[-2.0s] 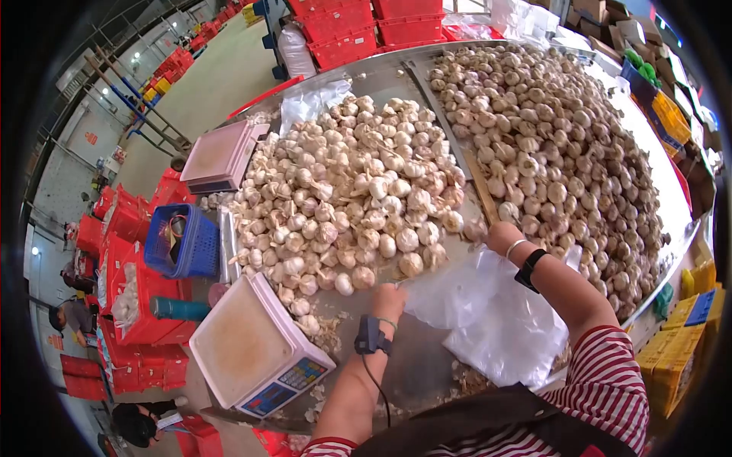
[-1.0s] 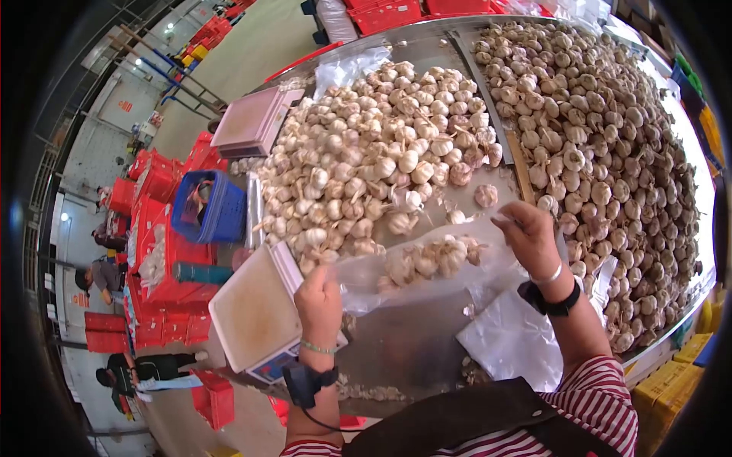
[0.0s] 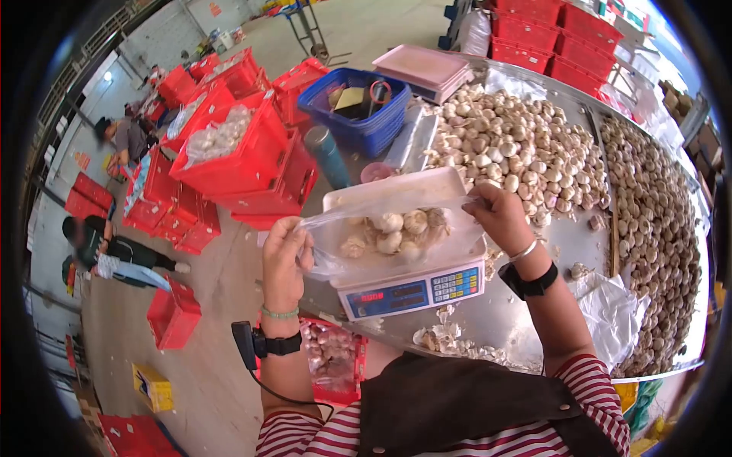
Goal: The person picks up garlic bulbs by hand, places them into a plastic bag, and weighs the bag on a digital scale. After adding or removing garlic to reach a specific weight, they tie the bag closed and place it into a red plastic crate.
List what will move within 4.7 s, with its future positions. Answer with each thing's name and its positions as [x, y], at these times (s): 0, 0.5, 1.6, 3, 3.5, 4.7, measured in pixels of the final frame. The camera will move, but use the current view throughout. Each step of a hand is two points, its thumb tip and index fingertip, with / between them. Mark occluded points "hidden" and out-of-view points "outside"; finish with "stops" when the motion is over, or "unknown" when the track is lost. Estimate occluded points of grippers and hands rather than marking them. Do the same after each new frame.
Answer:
clear plastic bag for garlic: [391, 236] [392, 235] [397, 240] [524, 330] [522, 337] [521, 351]
left hand: [299, 228]/[302, 222] [317, 256]/[307, 240] [323, 268]/[330, 273] [562, 309]/[565, 311] [519, 320]/[513, 337] [514, 334]/[510, 331]
right hand: [468, 208]/[471, 198] [467, 230]/[468, 202] [478, 202]/[502, 158] [578, 332]/[589, 307] [590, 324]/[582, 307] [562, 307]/[557, 280]

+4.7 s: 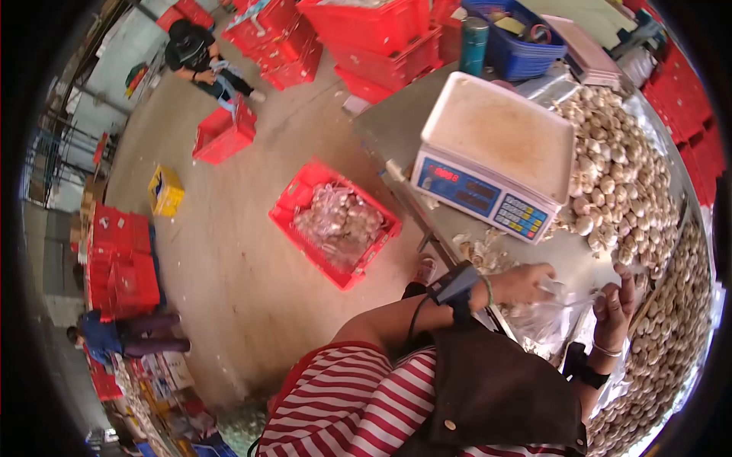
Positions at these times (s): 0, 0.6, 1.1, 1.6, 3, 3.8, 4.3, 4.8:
clear plastic bag for garlic: [540, 318] [366, 204] hidden hidden hidden hidden hidden hidden
clear plastic bag for garlic: hidden hidden [596, 365] [606, 420] [640, 354] [596, 330] [560, 314] [569, 327]
left hand: [551, 290]/[548, 287] [308, 195]/[308, 191] [566, 282]/[564, 283] [576, 372]/[589, 367] [630, 311]/[620, 317] [615, 303]/[619, 304] [577, 269]/[589, 252] [582, 308]/[589, 272]
right hand: [607, 290]/[613, 267] [610, 283]/[615, 275] [585, 354]/[586, 355] [598, 442]/[600, 440] [628, 362]/[634, 354] [595, 343]/[597, 335] [569, 329]/[565, 323] [563, 322]/[570, 334]

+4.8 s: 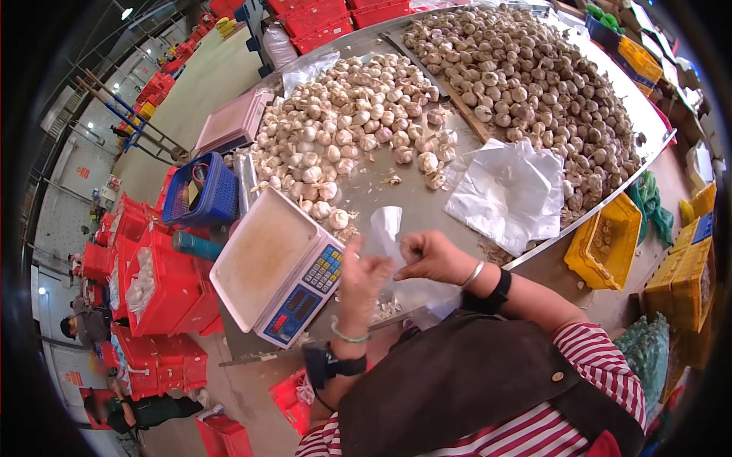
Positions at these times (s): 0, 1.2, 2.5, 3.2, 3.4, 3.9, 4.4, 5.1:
clear plastic bag for garlic: [406, 268] [458, 202] [404, 136] [240, 253] [237, 272] [219, 290] [218, 276] [416, 277]
left hand: [383, 257]/[358, 237] [416, 212]/[418, 221] [346, 148]/[344, 150] [184, 287]/[183, 280] [205, 302]/[207, 301] [205, 307]/[194, 302] [169, 302]/[170, 300] [378, 242]/[387, 234]
right hand: [397, 276]/[416, 266] [488, 174]/[482, 172] [445, 107]/[449, 108] [273, 181]/[274, 182] [265, 215]/[266, 215] [221, 282]/[198, 266] [275, 193]/[271, 198] [424, 234]/[400, 192]

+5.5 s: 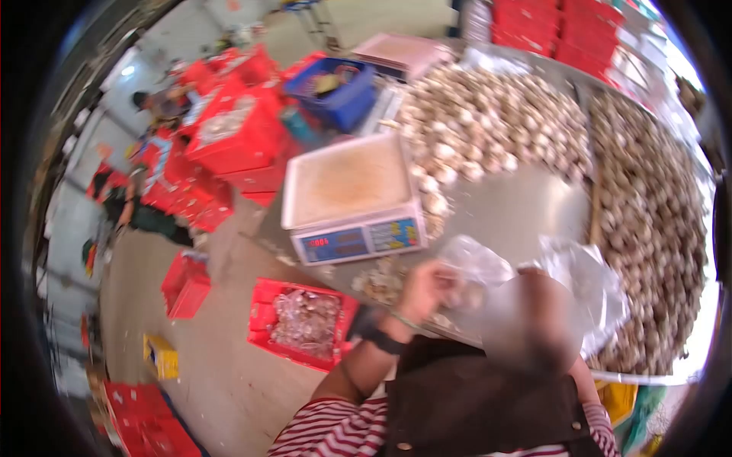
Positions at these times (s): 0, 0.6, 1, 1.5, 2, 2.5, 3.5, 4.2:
clear plastic bag for garlic: [471, 274] [473, 282] [494, 275] [455, 284] [287, 306] [255, 288] hidden hidden
clear plastic bag for garlic: hidden hidden hidden hidden hidden [576, 285] [685, 342] [534, 231]
left hand: [444, 267]/[448, 273] [425, 283]/[422, 291] [482, 257]/[492, 256] [433, 260]/[433, 257] [288, 310]/[296, 305] [318, 291]/[322, 298] [578, 327]/[590, 308] [531, 226]/[541, 230]
right hand: [526, 290]/[520, 272] [531, 272]/[530, 259] [493, 301]/[495, 257] [509, 256]/[505, 247] [438, 191]/[440, 180] [570, 308]/[582, 292] [676, 323]/[675, 324] [565, 267]/[573, 257]

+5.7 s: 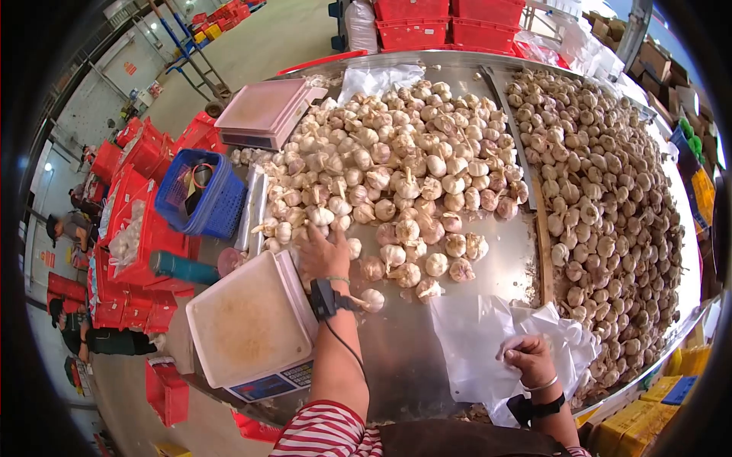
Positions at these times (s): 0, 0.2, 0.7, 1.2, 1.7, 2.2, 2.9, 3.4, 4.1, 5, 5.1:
clear plastic bag for garlic: [478, 343] [462, 354] [458, 394] [363, 407] [391, 414] [440, 373] [442, 255] [444, 347] [205, 379] [207, 375] [205, 382]
left hand: [342, 228]/[313, 226] [364, 230]/[340, 225] [452, 382]/[436, 350] [320, 446]/[306, 433] [390, 405]/[386, 399] [385, 362]/[380, 370] [385, 227]/[380, 233] [350, 349]/[348, 342] [156, 377]/[155, 369] [160, 380]/[156, 372] [148, 380]/[145, 375]
right hand: [505, 355]/[506, 354] [490, 366]/[493, 362] [446, 366]/[445, 345] [428, 346]/[439, 342] [439, 371]/[428, 361] [484, 333]/[489, 332] [493, 218]/[496, 222] [530, 311]/[525, 309] [258, 340]/[250, 335] [290, 371]/[271, 351] [293, 363]/[283, 356]

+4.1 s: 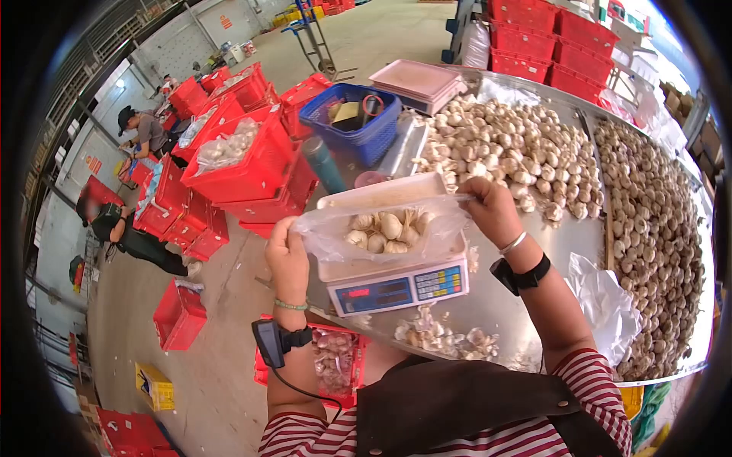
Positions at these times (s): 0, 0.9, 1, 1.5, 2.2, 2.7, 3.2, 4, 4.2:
clear plastic bag for garlic: [383, 234] [369, 241] [376, 241] [517, 331] [533, 339] [513, 349] [513, 345] [522, 338] [525, 342]
left hand: [295, 229]/[300, 220] [297, 235]/[298, 224] [294, 222]/[294, 215] [458, 294]/[463, 277] [482, 338]/[479, 317] [485, 323]/[490, 307] [468, 323]/[472, 312] [519, 303]/[525, 304] [496, 294]/[501, 302]
right hand: [467, 202]/[463, 196] [456, 255]/[444, 233] [472, 240]/[465, 233] [585, 289]/[584, 281] [540, 213]/[543, 203] [507, 340]/[502, 316] [587, 336]/[586, 334] [552, 315]/[553, 297] [576, 319]/[569, 299]

